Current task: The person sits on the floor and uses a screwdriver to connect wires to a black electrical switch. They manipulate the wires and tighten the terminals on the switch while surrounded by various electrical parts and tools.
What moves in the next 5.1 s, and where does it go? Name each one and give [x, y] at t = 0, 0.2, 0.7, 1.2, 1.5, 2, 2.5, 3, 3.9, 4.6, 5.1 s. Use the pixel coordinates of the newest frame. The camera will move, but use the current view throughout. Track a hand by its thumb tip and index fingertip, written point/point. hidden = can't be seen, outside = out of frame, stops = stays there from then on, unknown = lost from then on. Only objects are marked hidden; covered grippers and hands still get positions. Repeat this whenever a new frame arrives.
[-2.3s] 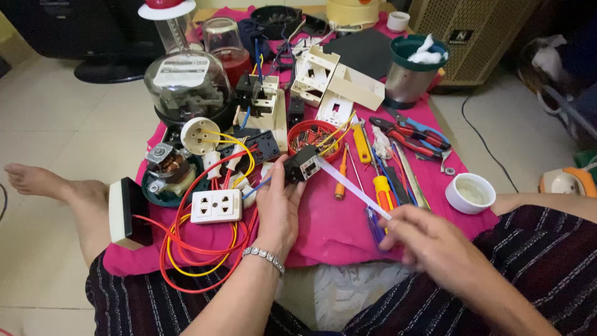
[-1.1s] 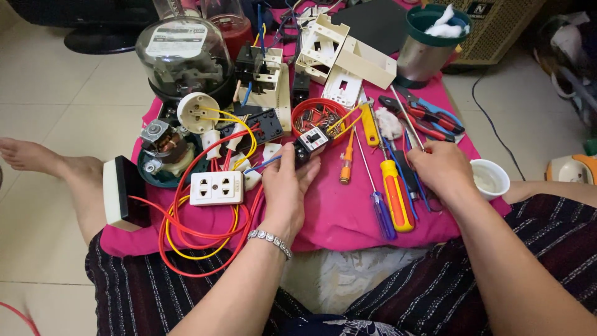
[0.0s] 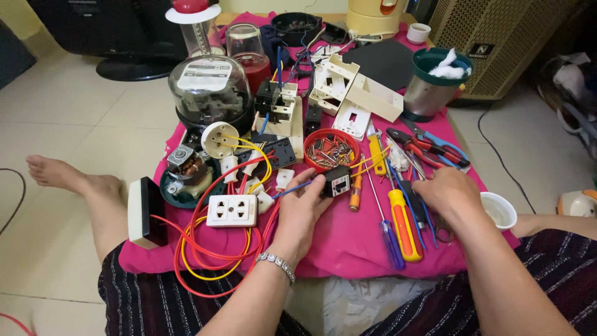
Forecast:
long red-handled screwdriver: [417, 170] [419, 173] [434, 162] [396, 162] [383, 161] [381, 163] [359, 166] [402, 155] [420, 176] [419, 180] [417, 169]
short blue wire: [420, 201] [425, 206] [446, 204] [404, 197] [380, 192] [369, 198] [340, 199] [276, 151] [360, 193] [358, 216] [358, 220]
short blue wire: [404, 198] [404, 198] [404, 198] [404, 198] [404, 198] [404, 198] [404, 198] [404, 198] [404, 198] [420, 213] [411, 192]
left hand: [322, 175]/[313, 168] [334, 182]/[315, 168] [318, 182]/[317, 171] [316, 181]/[305, 179] [321, 189]/[302, 182] [320, 176]/[320, 177] [328, 174]/[326, 169] [281, 160]/[282, 158] [342, 198]/[348, 192] [344, 205]/[348, 199] [347, 207]/[350, 197]
right hand: [418, 187]/[431, 188] [417, 192]/[427, 184] [433, 182]/[438, 188] [387, 164]/[388, 169] [368, 166]/[371, 169] [357, 174]/[363, 169] [339, 186]/[348, 180] [387, 166]/[391, 166] [401, 197]/[418, 197] [419, 211]/[425, 205] [406, 191]/[410, 188]

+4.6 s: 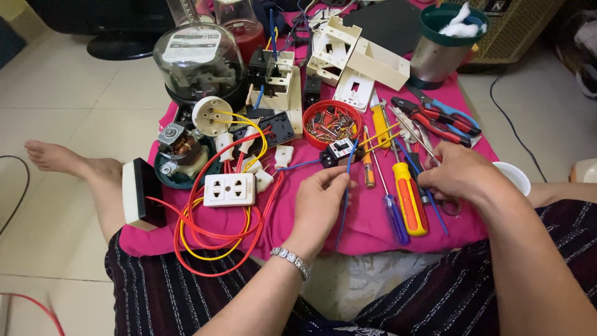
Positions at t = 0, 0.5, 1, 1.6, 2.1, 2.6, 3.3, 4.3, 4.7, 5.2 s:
black electrical switch with attached wires: [340, 152] [340, 152] [340, 152] [339, 152] [356, 126] [405, 121] [364, 135] [339, 159] stops
long red-handled screwdriver: [425, 149] [422, 137] [378, 144] [347, 134] [367, 111] [421, 111] [374, 118] [427, 141] [423, 139] [460, 128]
short blue wire: [347, 187] [347, 191] [327, 148] [293, 139] [316, 131] [351, 174] [341, 180] [333, 203] [341, 203] [342, 203]
short blue wire: [422, 182] [410, 156] [339, 152] [304, 139] [327, 133] [355, 177] [345, 180] [340, 204] [348, 204] [346, 204]
short red wire: hidden hidden hidden hidden hidden hidden hidden [418, 148] [420, 149] [453, 165]
left hand: [344, 178]/[349, 172] [347, 180]/[351, 170] [329, 166]/[335, 161] [304, 160]/[308, 148] [322, 159]/[323, 146] [336, 185]/[340, 180] [330, 196]/[326, 192] [332, 216]/[331, 209] [342, 212]/[338, 207] [348, 199]/[343, 195]
right hand: [424, 182]/[430, 176] [410, 161]/[414, 158] [356, 162]/[366, 156] [327, 162]/[354, 140] [343, 138]/[370, 111] [394, 131]/[421, 114] [355, 148]/[377, 121] [423, 164]/[440, 166] [421, 164]/[437, 164] [456, 147]/[457, 155]

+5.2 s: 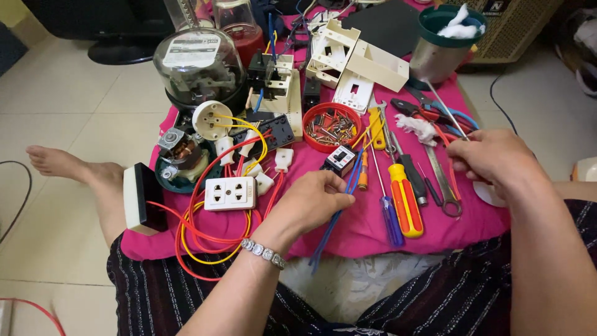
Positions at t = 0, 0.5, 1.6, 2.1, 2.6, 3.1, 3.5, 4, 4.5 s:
long red-handled screwdriver: [457, 129] [432, 137] [433, 136] [432, 137] [434, 134] [440, 130] [476, 122] [483, 118] [490, 114]
short blue wire: [340, 205] [342, 206] [342, 206] [358, 222] [363, 220] [403, 177] [403, 134] stops
short blue wire: [345, 206] [346, 207] [346, 208] [361, 224] [366, 221] [408, 180] [441, 195] [432, 140] [432, 140]
short red wire: [451, 166] [427, 149] [427, 150] [424, 147] stops
left hand: [347, 201]/[342, 197] [350, 200]/[346, 197] [351, 199]/[348, 196] [369, 214]/[364, 211] [372, 213]/[367, 210] [412, 172]/[403, 172] [437, 164]/[434, 162] [457, 192]/[444, 180] [453, 183]/[438, 182]
right hand: [453, 148]/[454, 155] [439, 166]/[451, 168] [444, 165]/[454, 165] [445, 169]/[453, 171] [442, 166]/[452, 169] [437, 153]/[448, 159] [465, 139]/[469, 143] [473, 136]/[473, 138] [479, 131]/[477, 133]

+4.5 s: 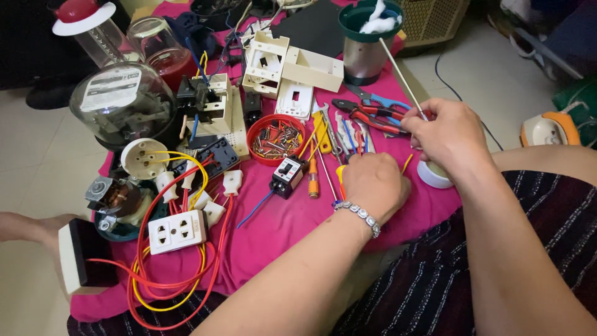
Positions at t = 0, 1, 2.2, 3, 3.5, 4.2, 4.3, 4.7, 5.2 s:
long red-handled screwdriver: [416, 105] [307, 141] [310, 146] [304, 154] [292, 163] [248, 169] [250, 169] [260, 156] [270, 151]
short yellow wire: [407, 164] [285, 186] [284, 182] [260, 181] [238, 189] [225, 172] [227, 171] [239, 178] [253, 181]
left hand: [397, 177]/[384, 178] [264, 214]/[268, 213] [265, 204]/[271, 203] [269, 179]/[271, 166] [232, 179]/[250, 164] [209, 179]/[220, 153] [211, 179]/[223, 152] [226, 181]/[237, 158] [237, 176]/[252, 159]
right hand: [409, 124]/[408, 125] [300, 163]/[307, 165] [303, 167]/[308, 168] [284, 165]/[287, 165] [276, 155]/[272, 164] [237, 181]/[242, 190] [241, 180]/[245, 193] [252, 179]/[253, 185] [260, 174]/[260, 179]

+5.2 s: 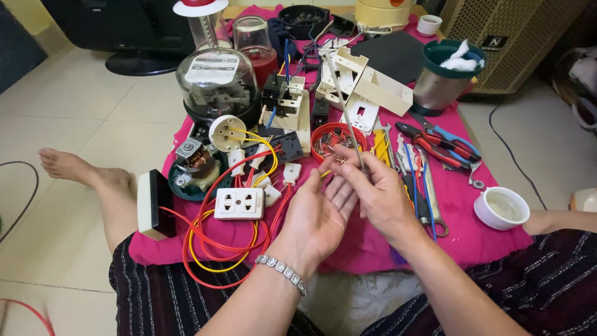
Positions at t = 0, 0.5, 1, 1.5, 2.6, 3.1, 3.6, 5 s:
black electrical switch with attached wires: [347, 177] [347, 177] [346, 179] [353, 166] [353, 159] [349, 154] [346, 157] [341, 156]
long red-handled screwdriver: [357, 149] [398, 154] [363, 170] [376, 161] [379, 153] [375, 151] [369, 155] [360, 152]
short yellow wire: [324, 175] [314, 197] [321, 197] [317, 182] [314, 176] [313, 171] [308, 176] [299, 175]
left hand: [311, 167]/[327, 155] [313, 186]/[322, 186] [325, 187]/[325, 189] [315, 178]/[320, 172] [321, 171]/[315, 164] [319, 168]/[315, 159] [317, 168]/[322, 170] [315, 161]/[314, 164]
right hand: [344, 167]/[341, 172] [378, 163]/[379, 164] [343, 187]/[359, 173] [347, 172]/[371, 166] [350, 163]/[371, 161] [346, 161]/[367, 159] [340, 167]/[364, 161] [336, 167]/[361, 157]

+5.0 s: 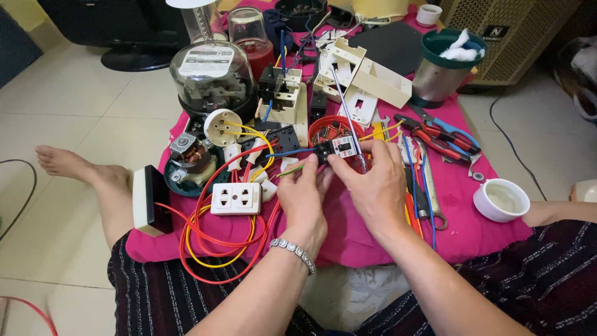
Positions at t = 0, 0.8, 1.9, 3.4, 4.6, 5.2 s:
black electrical switch with attached wires: [337, 149] [335, 152] [338, 154] [341, 158] [347, 160] [346, 160]
long red-handled screwdriver: [356, 146] [354, 146] [359, 153] [396, 216] [397, 224] [401, 238]
left hand: [312, 155]/[311, 158] [312, 158]/[315, 159] [314, 158]/[311, 155] [316, 162]/[320, 159] [324, 165]/[331, 163] [325, 164]/[329, 154]
right hand: [333, 161]/[358, 150] [330, 166]/[356, 151] [338, 164]/[359, 154] [409, 235]/[402, 226] [414, 233]/[402, 239] [417, 231]/[395, 240]

